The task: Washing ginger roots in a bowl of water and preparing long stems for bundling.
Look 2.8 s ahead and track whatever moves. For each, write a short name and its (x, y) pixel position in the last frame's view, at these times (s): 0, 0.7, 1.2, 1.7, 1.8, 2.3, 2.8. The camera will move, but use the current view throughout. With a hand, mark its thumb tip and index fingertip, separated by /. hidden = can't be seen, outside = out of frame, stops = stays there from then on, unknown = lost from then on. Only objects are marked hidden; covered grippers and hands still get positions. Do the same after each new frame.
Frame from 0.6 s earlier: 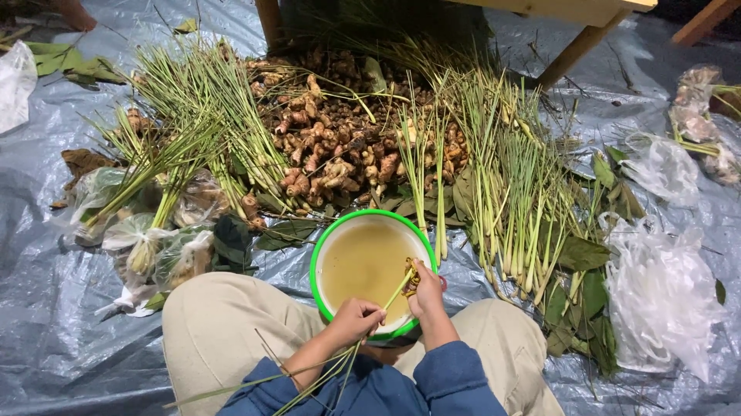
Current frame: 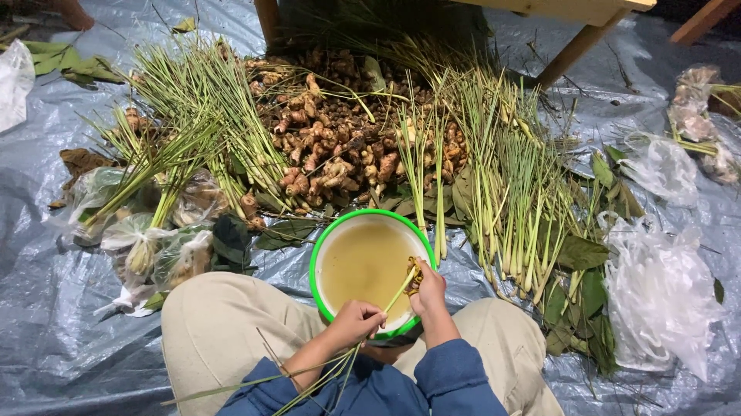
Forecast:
lemongrass stalk: (362, 337) (338, 267) (374, 211) (395, 199) (405, 197) (444, 184) (439, 189)
yellow and black scrubbing cloth: (413, 276) (410, 273) (382, 292) (398, 287) (406, 283) (478, 275) (480, 274)
left hand: (383, 318)/(381, 330) (362, 280)/(373, 274) (376, 256)/(378, 239) (392, 241)/(387, 203) (403, 239)/(397, 201) (441, 240)/(438, 215) (448, 241)/(443, 225)
right hand: (422, 260)/(414, 260) (421, 257)/(406, 260) (388, 274)/(384, 281) (399, 268)/(396, 279) (403, 266)/(403, 276) (488, 258)/(483, 263) (491, 255)/(484, 260)

